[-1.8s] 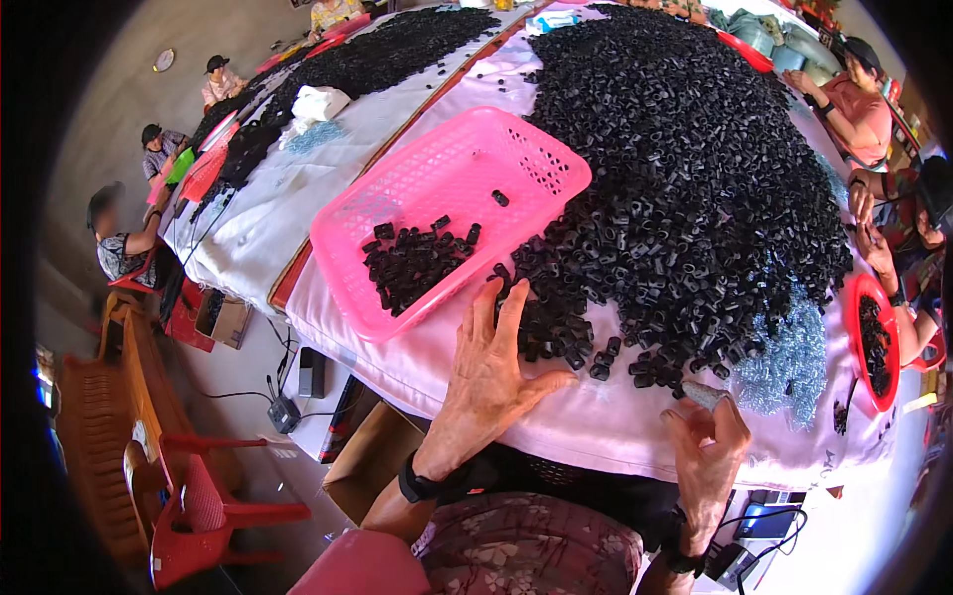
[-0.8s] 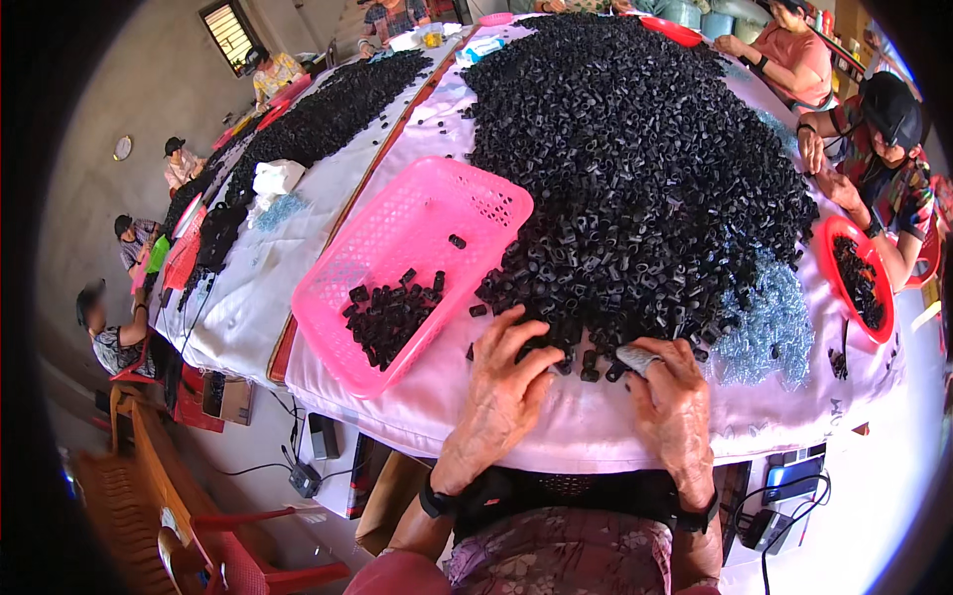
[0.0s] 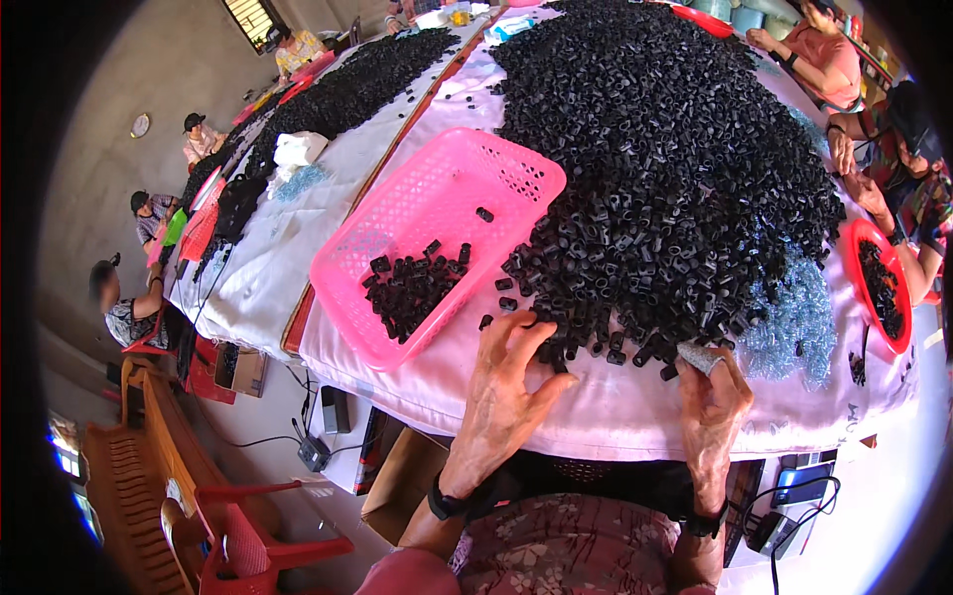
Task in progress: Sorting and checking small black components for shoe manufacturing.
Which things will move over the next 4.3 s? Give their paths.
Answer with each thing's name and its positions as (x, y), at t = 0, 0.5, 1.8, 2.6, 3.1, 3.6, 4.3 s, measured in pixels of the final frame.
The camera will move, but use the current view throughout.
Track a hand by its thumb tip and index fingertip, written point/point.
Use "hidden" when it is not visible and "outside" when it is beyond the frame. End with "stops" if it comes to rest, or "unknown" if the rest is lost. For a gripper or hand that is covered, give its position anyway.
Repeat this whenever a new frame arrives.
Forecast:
left hand: (565, 380)/(549, 325) (633, 371)/(635, 314) (600, 383)/(614, 361) (603, 375)/(616, 361) (620, 391)/(622, 366) (625, 395)/(625, 373) (625, 389)/(631, 362)
right hand: (686, 368)/(690, 360) (671, 374)/(684, 351) (711, 369)/(716, 358) (736, 378)/(742, 389) (737, 375)/(742, 381) (741, 372)/(746, 370) (741, 376)/(747, 361)

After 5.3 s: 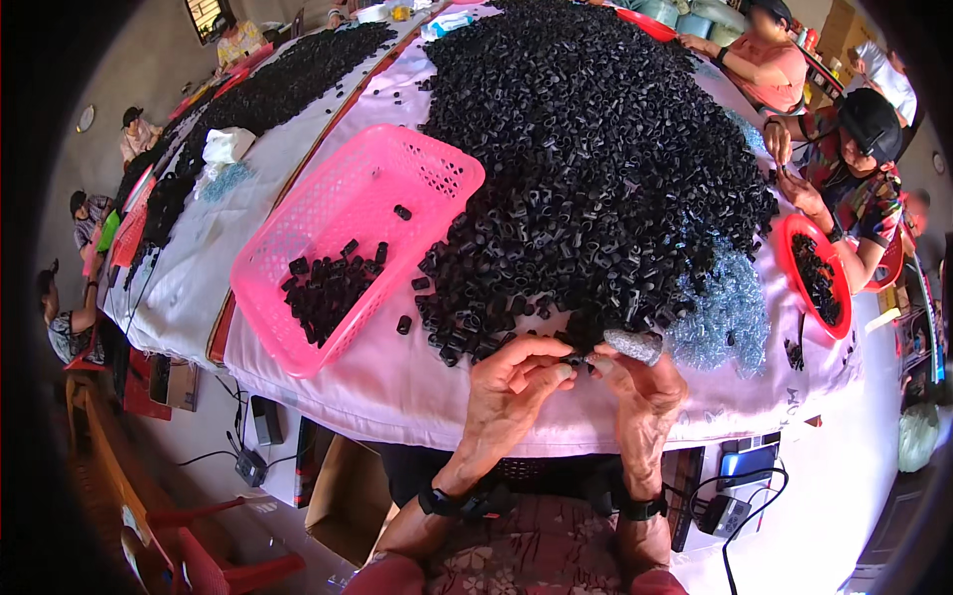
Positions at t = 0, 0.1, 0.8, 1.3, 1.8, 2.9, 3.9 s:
small black plastic component: (573, 360) (577, 364) (573, 359) (521, 346) (483, 330) (535, 364) (562, 376)
left hand: (563, 370)/(567, 349) (566, 377)/(571, 354) (564, 371)/(567, 350) (513, 358)/(517, 337) (479, 344)/(475, 323) (524, 374)/(531, 346) (559, 391)/(563, 363)
right hand: (605, 366)/(616, 337) (602, 367)/(612, 339) (584, 373)/(592, 350) (623, 373)/(622, 359) (564, 349)/(558, 337) (579, 384)/(587, 358) (588, 380)/(601, 355)

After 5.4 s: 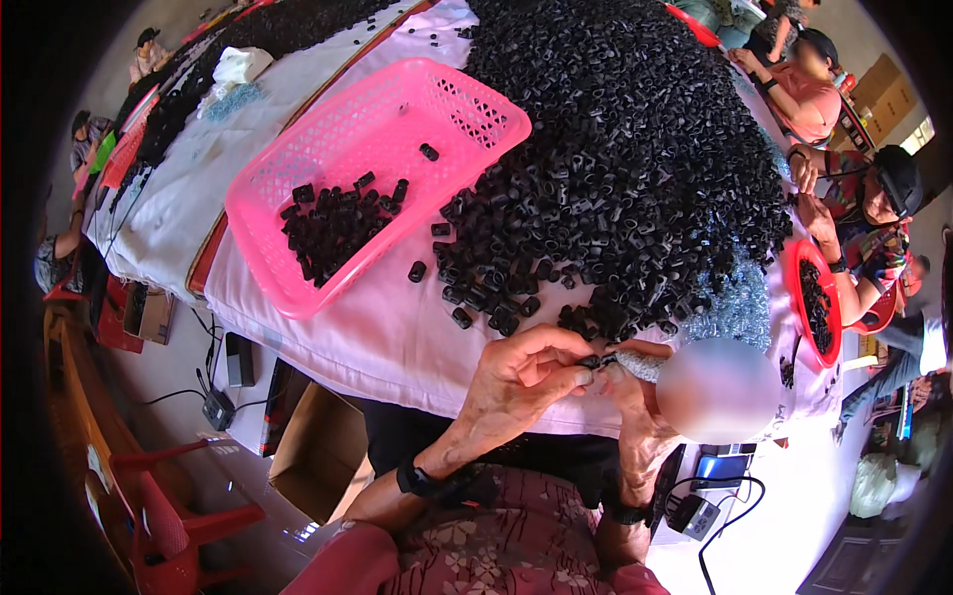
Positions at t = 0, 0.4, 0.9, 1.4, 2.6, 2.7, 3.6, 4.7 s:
right hand: (613, 369)/(627, 350) (611, 373)/(621, 355) (607, 370)/(621, 359) (605, 370)/(624, 358) (600, 357)/(609, 343) (600, 355)/(609, 341) (599, 349)/(606, 330) (565, 368)/(606, 331)

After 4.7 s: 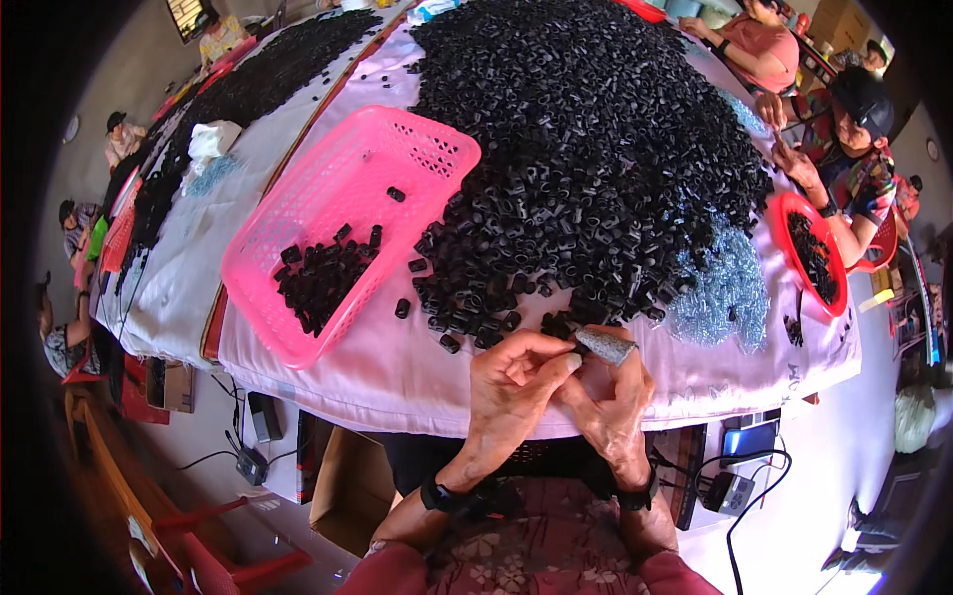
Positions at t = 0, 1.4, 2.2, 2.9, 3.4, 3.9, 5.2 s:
small black plastic component: hidden hidden hidden (409, 337) (453, 342) (573, 362) (509, 336)
left hand: (568, 362)/(569, 348) (574, 367)/(577, 350) (420, 323)/(416, 304) (409, 344)/(407, 330) (443, 360)/(438, 341) (564, 373)/(568, 354) (499, 349)/(504, 323)
right hand: (556, 372)/(589, 330) (563, 376)/(591, 346) (640, 349)/(646, 336) (656, 330)/(663, 315) (666, 343)/(679, 336) (646, 357)/(653, 340) (571, 333)/(570, 316)

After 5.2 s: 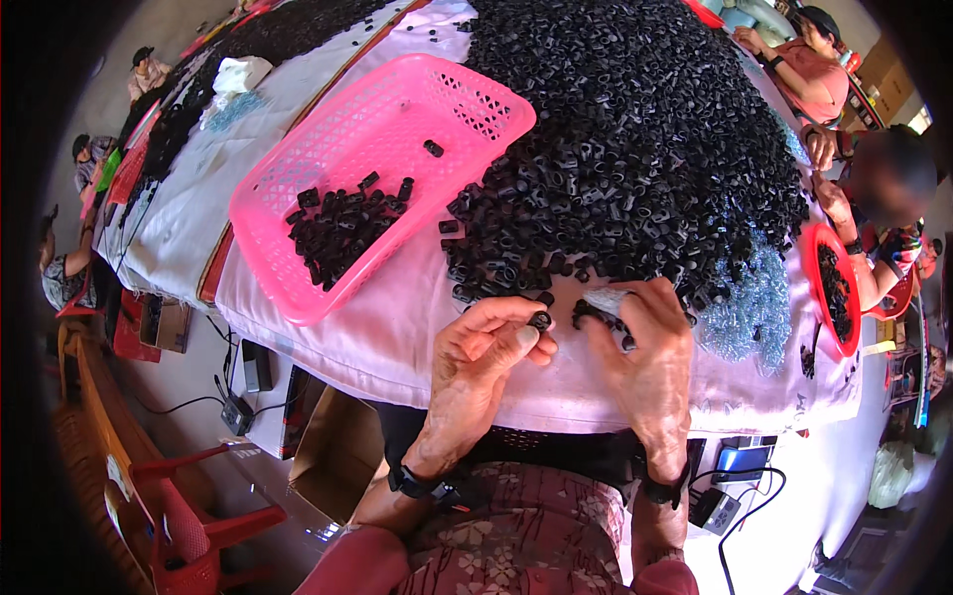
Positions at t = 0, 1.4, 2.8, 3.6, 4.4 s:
small black plastic component: (541, 320) (552, 331) (582, 352) (578, 345) (586, 348)
left hand: (528, 333)/(537, 305) (539, 341)/(552, 316) (572, 368)/(580, 343) (566, 357)/(574, 337) (578, 351)/(581, 351)
right hand: (602, 325)/(605, 307) (585, 347)/(599, 342) (595, 356)/(603, 344) (583, 367)/(595, 331) (565, 363)/(597, 347)

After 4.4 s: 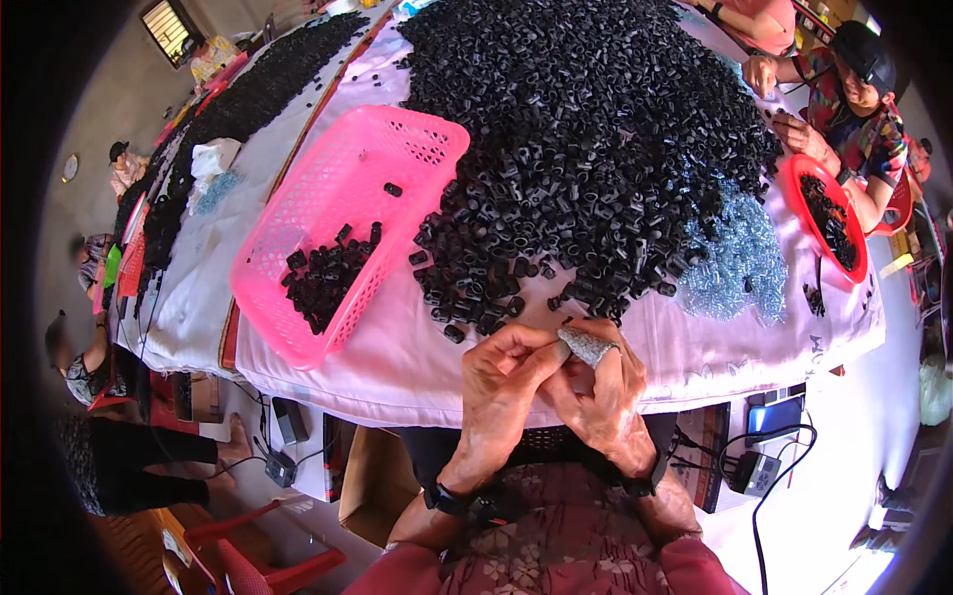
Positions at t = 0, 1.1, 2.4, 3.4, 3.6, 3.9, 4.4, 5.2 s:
left hand: (556, 347)/(560, 345) (569, 363)/(570, 342) (534, 336)/(542, 322) (563, 374)/(561, 341) (560, 371)/(560, 338) (550, 365)/(555, 334) (560, 367)/(565, 348) (567, 371)/(573, 355)
right hand: (549, 360)/(573, 339) (564, 378)/(591, 332) (644, 338)/(654, 320) (697, 322)/(710, 326) (694, 332)/(702, 336) (698, 337)/(706, 340) (661, 356)/(667, 323) (601, 373)/(605, 349)

